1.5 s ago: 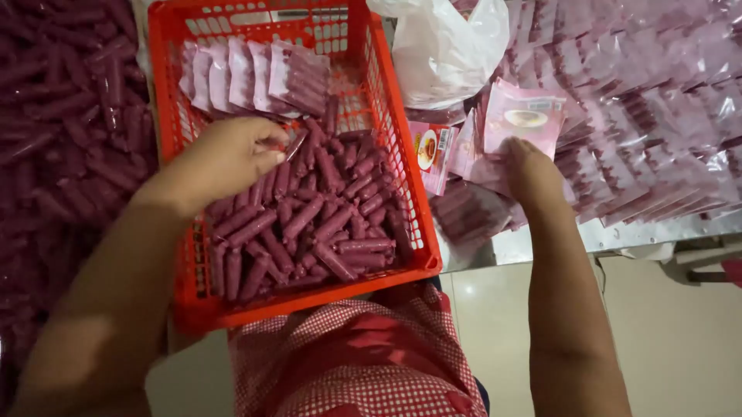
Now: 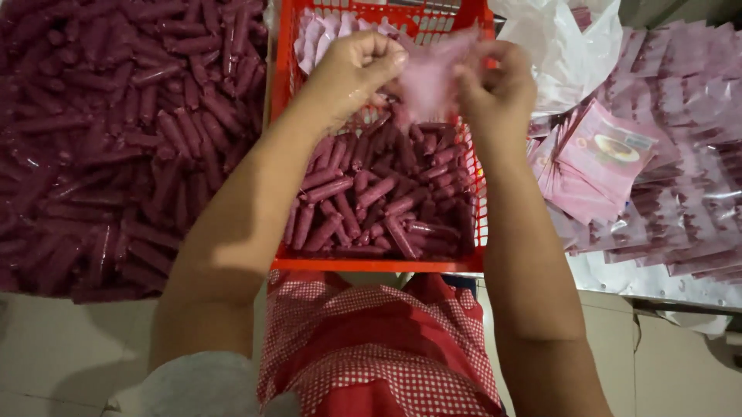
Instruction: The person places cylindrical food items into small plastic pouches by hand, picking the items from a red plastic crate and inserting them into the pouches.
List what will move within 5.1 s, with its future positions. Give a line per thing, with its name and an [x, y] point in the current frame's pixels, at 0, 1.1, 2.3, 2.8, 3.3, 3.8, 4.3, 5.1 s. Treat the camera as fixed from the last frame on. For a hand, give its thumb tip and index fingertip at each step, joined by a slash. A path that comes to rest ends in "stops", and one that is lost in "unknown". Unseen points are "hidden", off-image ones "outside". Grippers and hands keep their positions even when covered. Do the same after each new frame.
pink printed plastic pouch: [435, 75] [469, 84] [457, 86] [447, 89] [454, 70] [427, 110] [407, 135] [407, 132]
bunch of dark red sausages: hidden hidden [408, 138] [396, 126] [357, 112] [383, 64] [395, 76] [387, 129]
left hand: [400, 62]/[403, 67] [426, 129]/[406, 126] [420, 152]/[416, 138] [399, 147]/[416, 132] [370, 108]/[372, 90] [407, 80]/[391, 32] [405, 95]/[410, 71] [377, 157]/[394, 138]
right hand: [459, 71]/[477, 52] [485, 84]/[484, 70] [470, 87]/[466, 78] [467, 87]/[485, 40] [480, 72]/[524, 48] [439, 94]/[428, 73] [409, 100]/[400, 85] [416, 93]/[410, 112]

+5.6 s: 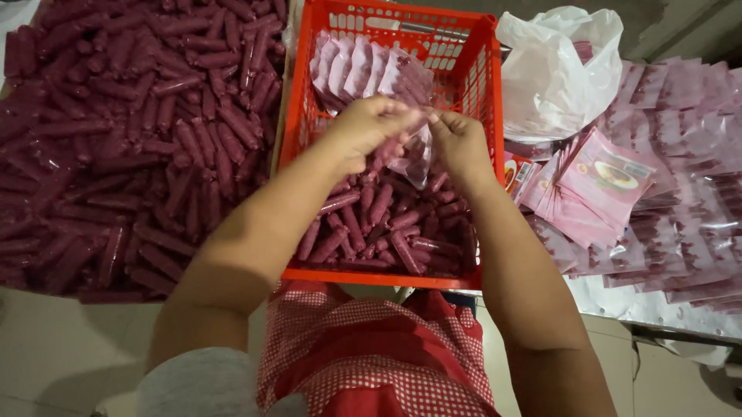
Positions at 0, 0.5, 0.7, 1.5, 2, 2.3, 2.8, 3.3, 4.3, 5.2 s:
pink printed plastic pouch: [415, 151] [421, 158] [420, 159] [432, 113] [469, 73] [431, 68] [420, 89] [499, 72] [437, 80] [415, 73]
bunch of dark red sausages: [387, 151] [410, 147] [418, 151] [431, 128] [466, 89] [424, 81] [411, 100] [486, 91] [435, 88] [419, 80]
left hand: [416, 110]/[404, 111] [412, 159]/[413, 129] [419, 148]/[415, 130] [412, 120]/[432, 79] [413, 52]/[410, 29] [333, 70]/[326, 50] [372, 48]/[383, 27] [510, 64]/outside [424, 75]/[442, 54] [415, 138]/[421, 125]
right hand: [431, 121]/[419, 123] [425, 118]/[413, 123] [423, 120]/[411, 121] [457, 119]/[438, 86] [490, 74]/[467, 67] [463, 81]/[440, 59] [466, 90]/[412, 70] [522, 76]/[485, 58] [534, 86]/[551, 81] [590, 203]/[579, 192]

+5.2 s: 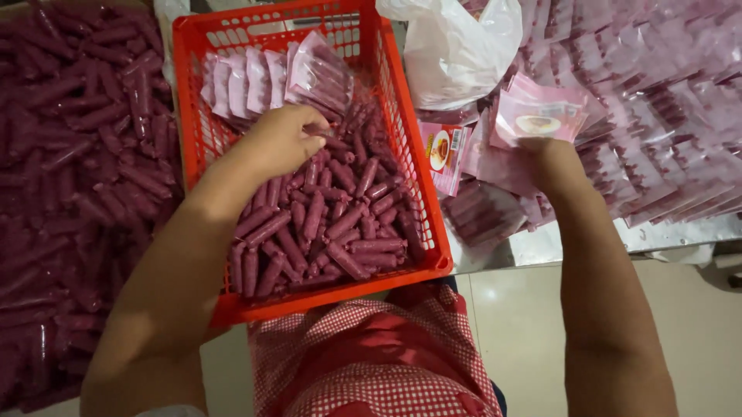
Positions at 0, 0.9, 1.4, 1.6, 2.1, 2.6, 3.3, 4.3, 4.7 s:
pink printed plastic pouch: [538, 119] [384, 84] [437, 108] [486, 152] [510, 222] [504, 228] [503, 221] [500, 168] [464, 148]
bunch of dark red sausages: hidden hidden hidden hidden hidden [359, 130] [370, 136] [364, 121] [328, 89]
left hand: [320, 145]/[325, 129] [381, 108]/[367, 101] [376, 86]/[370, 83] [378, 128]/[360, 118] [362, 131]/[359, 118] [353, 152]/[354, 142] [359, 154]/[363, 135] [349, 119]/[358, 117] [331, 123]/[336, 104]
right hand: [529, 153]/[517, 145] [360, 74]/[365, 80] [467, 92]/[452, 70] [517, 128]/[510, 109] [543, 208]/[539, 192] [531, 215]/[528, 200] [535, 204]/[532, 188] [537, 154]/[525, 126] [495, 124]/[484, 91]

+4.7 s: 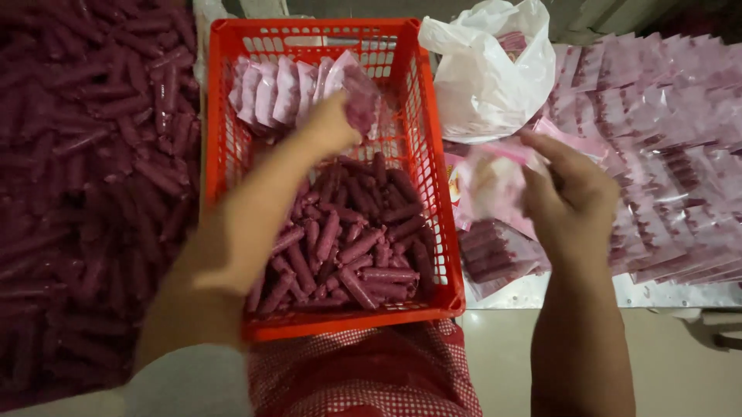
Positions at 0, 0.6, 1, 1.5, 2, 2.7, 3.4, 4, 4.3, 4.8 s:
pink printed plastic pouch: [496, 185] [365, 180] [349, 187] [339, 154] [346, 155] [338, 128] [342, 139] [345, 150] [356, 142] [363, 125]
bunch of dark red sausages: [361, 104] [320, 188] [317, 181] [330, 137] [342, 146] [330, 149] [333, 153] [339, 163] [348, 154] [356, 138]
left hand: [358, 138]/[365, 120] [336, 206]/[338, 183] [330, 205]/[336, 180] [329, 143]/[320, 121] [339, 161]/[339, 135] [316, 137]/[327, 91] [317, 172]/[325, 113] [322, 165]/[329, 118] [322, 130]/[332, 100] [343, 123]/[327, 128]
right hand: [533, 167]/[527, 134] [347, 145]/[341, 131] [346, 143]/[339, 145] [331, 127]/[323, 142] [348, 125]/[335, 124] [362, 137]/[336, 148] [340, 158]/[337, 130] [348, 152]/[344, 134] [355, 158]/[342, 122] [386, 110]/[361, 107]

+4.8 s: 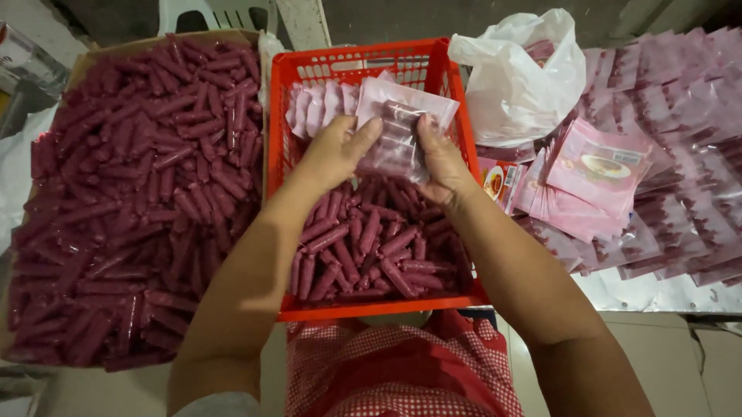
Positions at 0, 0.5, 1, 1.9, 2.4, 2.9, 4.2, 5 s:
pink printed plastic pouch: [400, 130] [390, 139] [388, 149] [383, 113] [410, 109] [401, 101] stops
pink plastic pouch with red label: [500, 184] [500, 184] [500, 184] [500, 184] [500, 184] [495, 189] [378, 175] [415, 135]
bunch of dark red sausages: [394, 141] [388, 147] [389, 156] [387, 118] [413, 114] [410, 109] stops
left hand: [383, 125]/[368, 134] [362, 151]/[360, 141] [365, 127]/[372, 144] [360, 97]/[363, 110] [376, 88]/[379, 83] [363, 144]/[370, 131] [367, 141]/[376, 141] [385, 157]/[381, 144]
right hand: [421, 114]/[398, 115] [428, 105]/[383, 113] [430, 108]/[375, 125] [479, 91]/[465, 98] [517, 103]/[529, 83] [497, 172]/[503, 157] [397, 163]/[416, 174] [451, 112]/[454, 111]

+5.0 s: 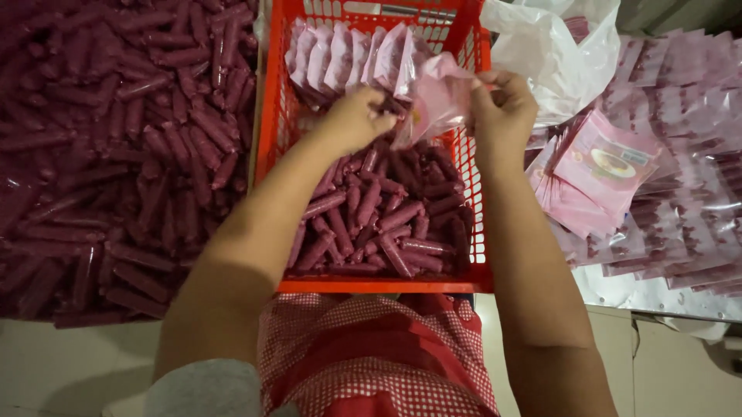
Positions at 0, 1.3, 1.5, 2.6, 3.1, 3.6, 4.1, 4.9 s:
pink plastic pouch with red label: [435, 101] [440, 105] [445, 96] [411, 148] [412, 152] [414, 140] [413, 137] [410, 144]
bunch of dark red sausages: hidden hidden hidden [411, 114] [407, 125] [380, 99] [405, 119] [411, 141]
left hand: [394, 121]/[389, 105] [415, 177]/[414, 159] [408, 167]/[412, 146] [422, 105]/[429, 91] [419, 120]/[423, 103] [396, 127]/[396, 104] [419, 145]/[409, 86] [414, 120]/[410, 128]
right hand: [476, 80]/[480, 80] [472, 93]/[471, 84] [480, 86]/[483, 80] [427, 106]/[421, 102] [416, 110]/[411, 102] [427, 93]/[421, 93] [426, 93]/[419, 90] [416, 101]/[413, 107]

